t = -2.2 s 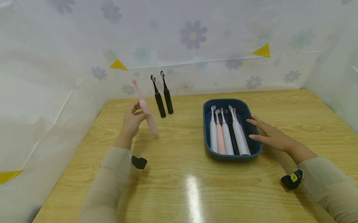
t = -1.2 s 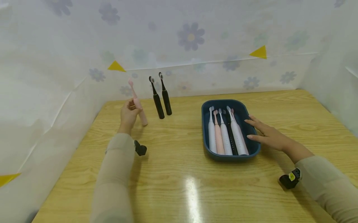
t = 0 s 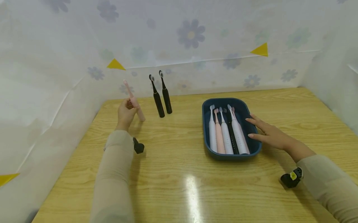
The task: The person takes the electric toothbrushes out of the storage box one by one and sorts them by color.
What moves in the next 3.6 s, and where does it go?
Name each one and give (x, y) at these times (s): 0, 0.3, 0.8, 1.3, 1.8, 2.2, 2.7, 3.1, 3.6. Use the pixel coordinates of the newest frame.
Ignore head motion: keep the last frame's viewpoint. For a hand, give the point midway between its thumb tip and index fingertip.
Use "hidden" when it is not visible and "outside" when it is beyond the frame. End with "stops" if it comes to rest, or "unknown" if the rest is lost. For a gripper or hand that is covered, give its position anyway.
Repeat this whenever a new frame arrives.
left hand: (137, 103) (136, 104) (134, 105) (135, 107) (149, 107) (160, 108) (178, 111) (188, 113) (205, 116)

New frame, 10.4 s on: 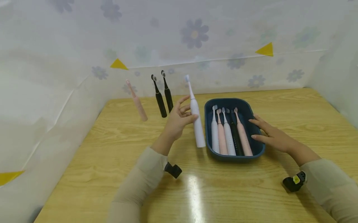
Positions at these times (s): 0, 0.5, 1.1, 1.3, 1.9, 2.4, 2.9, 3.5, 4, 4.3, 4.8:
white electric toothbrush: (195, 112) (177, 114) (152, 114) (144, 115) (122, 117) (111, 119) (107, 119) stops
left hand: (195, 105) (178, 110) (153, 112) (145, 113) (124, 115) (113, 116) (110, 118) stops

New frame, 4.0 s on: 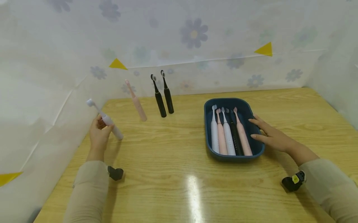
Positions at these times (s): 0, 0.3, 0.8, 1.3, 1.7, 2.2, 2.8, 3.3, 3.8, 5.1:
left hand: (110, 120) (109, 120) (109, 121) (106, 122) (109, 120) (125, 119) (148, 116) (174, 116) (194, 120) (227, 120)

